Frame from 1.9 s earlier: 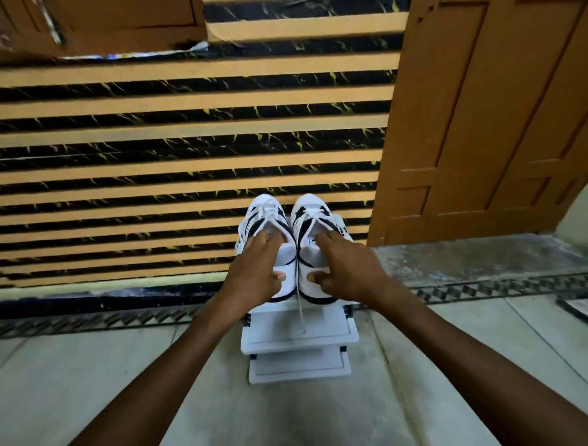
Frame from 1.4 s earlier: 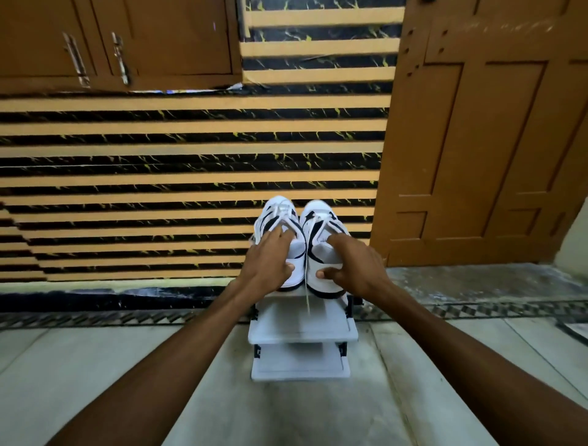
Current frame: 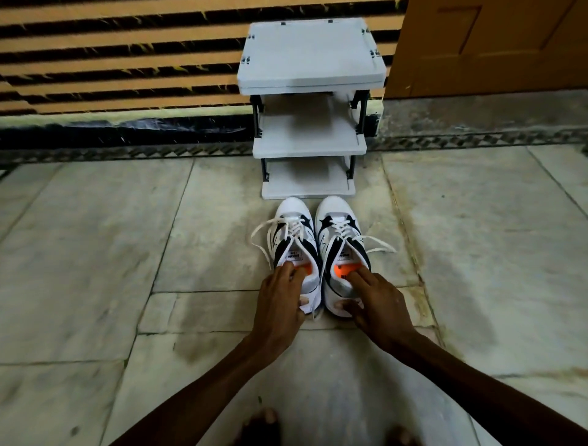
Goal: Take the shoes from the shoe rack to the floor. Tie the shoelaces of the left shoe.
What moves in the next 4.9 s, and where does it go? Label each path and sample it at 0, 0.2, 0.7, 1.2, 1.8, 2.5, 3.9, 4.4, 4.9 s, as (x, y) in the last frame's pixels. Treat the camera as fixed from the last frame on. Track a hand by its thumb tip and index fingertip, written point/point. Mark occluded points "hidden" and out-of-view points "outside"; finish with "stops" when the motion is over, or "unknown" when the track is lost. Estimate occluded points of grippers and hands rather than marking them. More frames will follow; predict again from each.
left hand: (295, 311)/(305, 282) (295, 305)/(304, 279) (291, 242)/(279, 234) (293, 243)/(287, 235) (278, 187)/(287, 189) (280, 219)/(284, 226) (299, 224)/(285, 221) (237, 238)/(231, 225) (293, 238)/(288, 236)
right hand: (341, 308)/(344, 281) (339, 300)/(341, 273) (311, 235)/(314, 233) (293, 227)/(302, 234) (291, 211)/(289, 226) (287, 198)/(288, 209) (306, 197)/(306, 205) (333, 221)/(342, 219) (306, 239)/(303, 236)

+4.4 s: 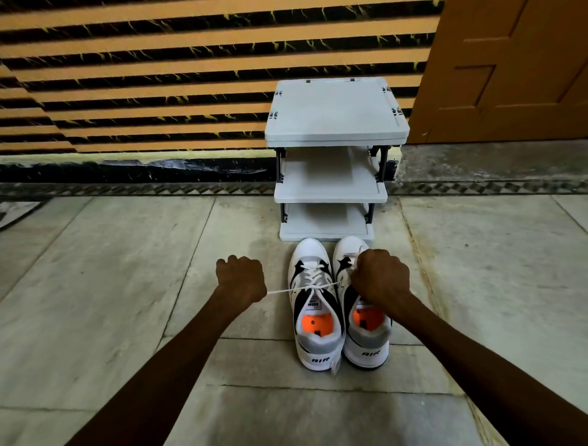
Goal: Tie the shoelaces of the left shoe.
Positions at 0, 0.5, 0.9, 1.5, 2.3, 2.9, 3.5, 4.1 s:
left hand: (255, 284)/(249, 270) (312, 288)/(307, 285) (303, 290)/(304, 288) (300, 264)/(307, 274) (313, 251)/(312, 247) (318, 268)/(323, 246) (319, 273)/(320, 247) (311, 278)/(308, 258)
right hand: (354, 272)/(363, 270) (326, 289)/(323, 285) (328, 287)/(325, 285) (322, 272)/(323, 284) (318, 252)/(316, 256) (322, 265)/(323, 259) (316, 264)/(324, 253) (324, 280)/(315, 260)

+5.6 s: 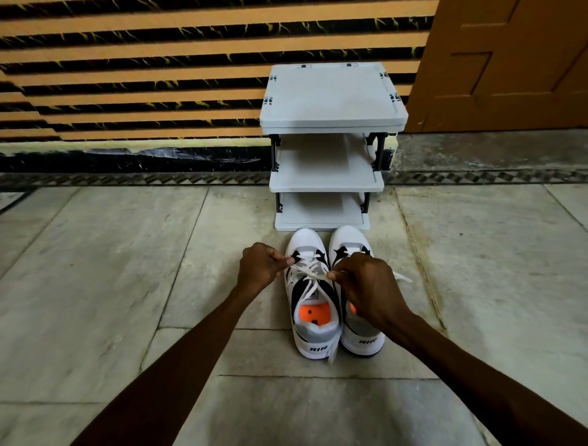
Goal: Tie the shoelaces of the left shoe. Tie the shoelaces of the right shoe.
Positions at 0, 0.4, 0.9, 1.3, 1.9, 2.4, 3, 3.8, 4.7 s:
white and black sneaker: (312, 294) (312, 294) (312, 294) (312, 294) (312, 294) (305, 292) (293, 275) (301, 275) (301, 275)
left hand: (294, 257)/(286, 266) (299, 267)/(289, 269) (294, 260)/(280, 266) (289, 258)/(274, 264) (290, 256)/(282, 266) (306, 288)/(299, 273) (291, 270)/(284, 244) (348, 271)/(341, 279) (370, 206)/(367, 223)
right hand: (334, 271)/(336, 280) (316, 262)/(314, 262) (320, 256)/(322, 273) (320, 262)/(325, 280) (329, 280)/(323, 279) (313, 291)/(314, 289) (320, 274)/(318, 261) (365, 271)/(370, 271) (370, 229)/(359, 233)

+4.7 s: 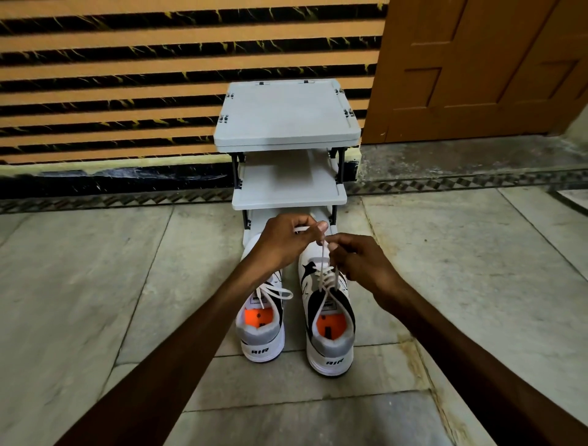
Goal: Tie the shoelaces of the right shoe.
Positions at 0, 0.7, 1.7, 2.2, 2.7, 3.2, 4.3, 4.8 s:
left hand: (327, 222)/(326, 239) (315, 240)/(317, 247) (325, 252)/(340, 239) (324, 248)/(320, 247) (282, 271)/(282, 257) (319, 286)/(317, 286) (323, 257)/(325, 254) (324, 253)/(322, 248)
right hand: (331, 244)/(320, 248) (326, 236)/(328, 255) (334, 240)/(337, 251) (360, 239)/(350, 248) (377, 283)/(386, 278) (337, 291)/(339, 289) (340, 254)/(332, 257) (338, 241)/(334, 251)

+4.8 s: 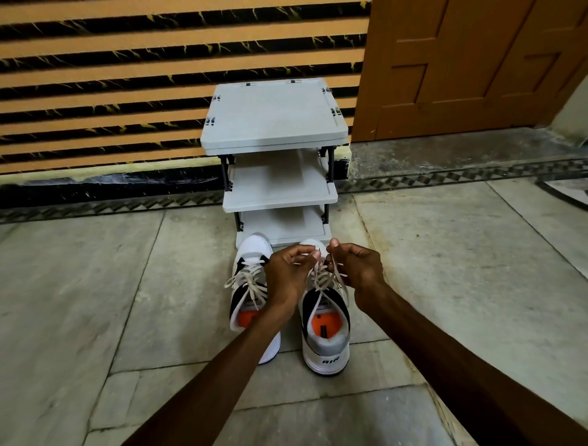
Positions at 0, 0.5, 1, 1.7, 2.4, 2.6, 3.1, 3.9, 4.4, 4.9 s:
left hand: (316, 253)/(314, 248) (319, 266)/(321, 243) (321, 273)/(330, 244) (315, 278)/(323, 253) (310, 268)/(316, 261) (309, 269)/(326, 266) (310, 269)/(311, 268) (292, 263)/(289, 265) (303, 249)/(297, 255) (291, 256)/(282, 251)
right hand: (329, 240)/(326, 251) (329, 259)/(321, 260) (325, 263)/(330, 257) (317, 270)/(331, 246) (323, 283)/(317, 260) (324, 286)/(313, 267) (326, 288)/(321, 278) (334, 276)/(336, 277) (331, 257)/(326, 276) (331, 269)/(334, 288)

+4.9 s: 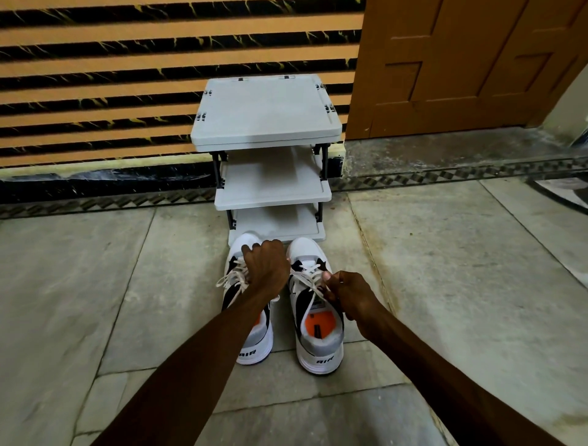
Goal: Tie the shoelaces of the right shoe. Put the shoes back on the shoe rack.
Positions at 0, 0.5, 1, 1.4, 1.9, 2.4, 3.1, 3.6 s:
white and black sneaker: (246, 297) (246, 297) (249, 297) (249, 305) (241, 274) (193, 83) (229, 71) (231, 81)
white and black sneaker: (315, 304) (315, 304) (314, 305) (312, 306) (322, 275) (328, 83) (288, 72) (282, 81)
left hand: (284, 255)/(274, 250) (287, 261)/(274, 258) (280, 323)/(257, 315) (262, 334)/(260, 319) (261, 273)/(257, 245) (222, 50)/(195, 3) (245, 58)/(236, 44) (247, 73)/(242, 56)
right hand: (324, 268)/(327, 288) (323, 286)/(329, 295) (312, 352)/(313, 329) (306, 353)/(306, 321) (299, 281)/(319, 253) (274, 62)/(297, 23) (275, 75)/(284, 35) (270, 88)/(278, 55)

